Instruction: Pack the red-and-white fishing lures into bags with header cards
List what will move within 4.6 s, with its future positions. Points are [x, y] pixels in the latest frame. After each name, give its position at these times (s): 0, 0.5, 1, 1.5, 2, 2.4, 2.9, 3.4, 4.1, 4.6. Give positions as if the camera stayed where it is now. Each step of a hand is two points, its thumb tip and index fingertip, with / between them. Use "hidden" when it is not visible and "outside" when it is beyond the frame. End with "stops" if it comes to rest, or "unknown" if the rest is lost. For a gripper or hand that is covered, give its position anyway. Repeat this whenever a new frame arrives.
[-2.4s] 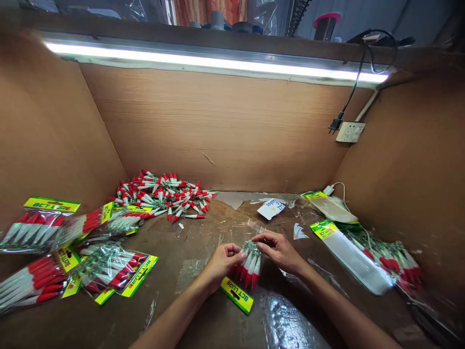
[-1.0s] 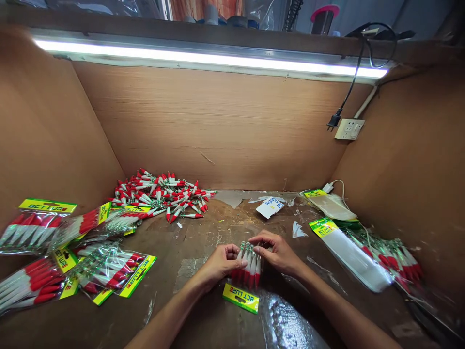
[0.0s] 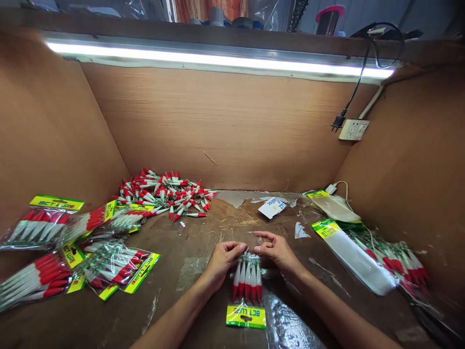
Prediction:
clear bag of lures with yellow header: [248, 286] [249, 298] [255, 282] [255, 284] [253, 294] [253, 293] [257, 300] [251, 302] [125, 263] [126, 260]
empty clear bag with yellow header: [353, 256] [353, 256] [353, 256] [353, 256] [353, 256] [353, 256] [353, 256] [353, 256] [296, 263] [244, 270]
left hand: [246, 245]/[249, 250] [247, 252]/[250, 259] [245, 243]/[250, 242] [246, 243]/[251, 240] [247, 256]/[247, 256] [247, 258]/[250, 256] [255, 286]/[259, 264] [249, 287]/[252, 255] [128, 245]/[123, 233] [240, 294]/[243, 246]
right hand: [254, 248]/[254, 234] [248, 247]/[242, 246] [286, 213]/[281, 217] [265, 245]/[261, 240] [257, 257]/[254, 259] [260, 259]/[258, 262] [266, 268]/[260, 269] [293, 298]/[272, 287] unknown

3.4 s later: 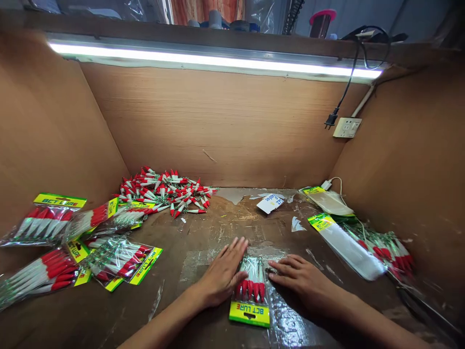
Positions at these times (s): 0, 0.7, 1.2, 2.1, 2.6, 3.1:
clear bag of lures with yellow header: [251, 289] [131, 255] [134, 252] stops
empty clear bag with yellow header: [346, 246] [290, 253] [248, 257] [215, 232] [219, 232] hidden
white cardboard sleeve with blue lettering: [270, 203] [270, 203] [270, 203] [268, 200] [210, 228] [210, 236]
left hand: [249, 276]/[251, 247] [132, 238]/[127, 228] [240, 280]/[243, 237] [210, 250]/[216, 233] [209, 246]/[200, 214] [214, 250]/[203, 228]

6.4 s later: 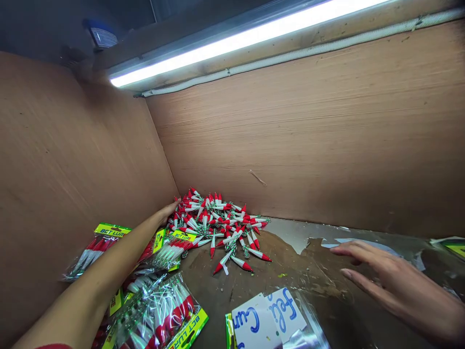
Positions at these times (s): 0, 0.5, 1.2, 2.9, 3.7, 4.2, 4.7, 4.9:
right hand: [344, 270]/[332, 251] [348, 269]/[333, 249] [346, 271]/[334, 256] [303, 252]/[296, 251] [215, 209]/[227, 205] [228, 217]/[236, 211] [244, 223]/[245, 221] [250, 225]/[249, 222]

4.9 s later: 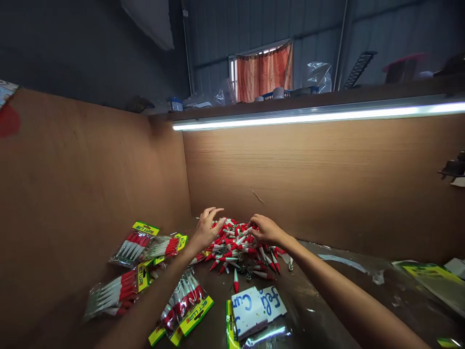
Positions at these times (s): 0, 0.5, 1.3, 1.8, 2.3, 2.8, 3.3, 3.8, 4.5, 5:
white cardboard sleeve with blue lettering: [257, 309] [257, 309] [270, 304] outside outside outside outside outside outside outside
red-and-white fishing lure: hidden [268, 251] [331, 284] [331, 303] [309, 302] outside outside outside outside outside
red-and-white fishing lure: hidden hidden [327, 295] [330, 312] [331, 313] [332, 313] [332, 313] [321, 294] [325, 309] [327, 335]
red-and-white fishing lure: hidden hidden [322, 286] [309, 303] stops
left hand: [224, 219]/[224, 211] [236, 276]/[233, 252] [269, 335]/[269, 291] [308, 345]/[303, 303] [307, 306]/[309, 306] outside/[304, 348] outside outside outside/[296, 328] outside/[295, 326]
right hand: [251, 230]/[250, 228] [281, 253]/[279, 250] [343, 293]/[332, 282] [340, 310]/[329, 298] [324, 300]/[314, 288] outside outside [334, 306]/[331, 306] [345, 320]/[339, 317] outside

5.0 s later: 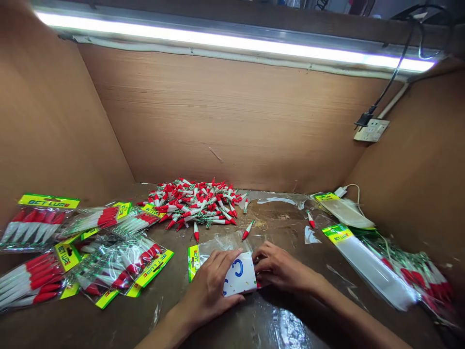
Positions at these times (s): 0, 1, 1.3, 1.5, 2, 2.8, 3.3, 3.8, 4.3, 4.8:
white cardboard sleeve with blue lettering: [242, 273] [255, 283] [254, 280] [255, 277] [251, 271] [256, 286] stops
red-and-white fishing lure: [258, 285] [265, 297] [265, 292] [264, 290] [261, 280] [266, 301] [264, 303] [267, 302] [265, 303] [263, 303]
red-and-white fishing lure: [266, 250] [264, 287] [263, 283] [263, 280] [260, 271] [265, 292] [264, 294] [266, 293] [264, 294] [263, 294]
red-and-white fishing lure: [247, 231] [276, 242] [282, 244] [276, 254] [275, 257] [265, 283] [263, 284] [266, 283] [263, 285] [261, 284]
red-and-white fishing lure: [310, 220] [310, 220] [310, 220] [310, 220] [310, 220] [310, 215] [302, 213] [266, 273] [261, 276] [260, 276]
red-and-white fishing lure: [246, 207] [246, 207] [246, 207] [246, 207] [246, 207] [246, 207] [246, 207] [246, 207] [244, 203] [260, 204]
left hand: [238, 297]/[244, 252] [241, 309]/[251, 263] [242, 303]/[250, 258] [242, 301]/[249, 255] [242, 293]/[245, 251] [238, 306]/[249, 260] [237, 309]/[250, 261] [242, 314]/[252, 260] [242, 318]/[250, 261] [245, 316]/[250, 262]
right hand: [259, 273]/[253, 274] [286, 235]/[281, 246] [290, 235]/[285, 249] [284, 248]/[280, 254] [279, 258]/[275, 256] [308, 216]/[310, 217] [305, 224]/[300, 222] [271, 274]/[268, 274] [251, 205]/[245, 206] [261, 200]/[256, 204]

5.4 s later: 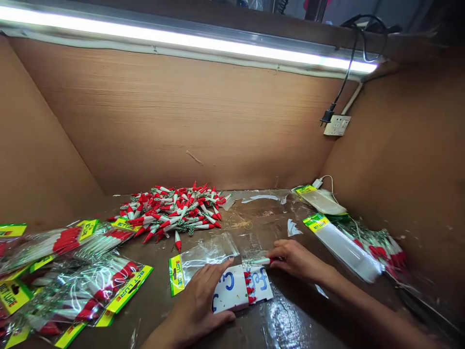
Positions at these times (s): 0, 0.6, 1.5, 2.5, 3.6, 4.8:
empty clear bag with yellow header: [202, 258] [202, 258] [200, 262] [198, 280] [216, 284] [206, 290]
white cardboard sleeve with blue lettering: [241, 287] [238, 287] [241, 290] [273, 294] [275, 288] [258, 304]
red-and-white fishing lure: [252, 300] [252, 299] [252, 304] [261, 291] [270, 305] [241, 321]
red-and-white fishing lure: [250, 291] [250, 290] [251, 296] [263, 287] [269, 296] [242, 311]
red-and-white fishing lure: [248, 282] [249, 283] [249, 288] [266, 284] [268, 289] [242, 301]
red-and-white fishing lure: [247, 274] [247, 277] [248, 280] [269, 280] [267, 282] [243, 291]
red-and-white fishing lure: [262, 261] [255, 265] [246, 272] [272, 277] [266, 276] [243, 282]
left hand: [229, 316]/[233, 261] [230, 318]/[235, 267] [204, 257]/[198, 256] [195, 265]/[201, 257] [237, 337]/[241, 294] [236, 294]/[235, 302]
right hand: [272, 264]/[269, 266] [247, 269]/[240, 265] [231, 248]/[231, 228] [276, 316]/[270, 282] [296, 312]/[279, 264] [268, 328]/[259, 273]

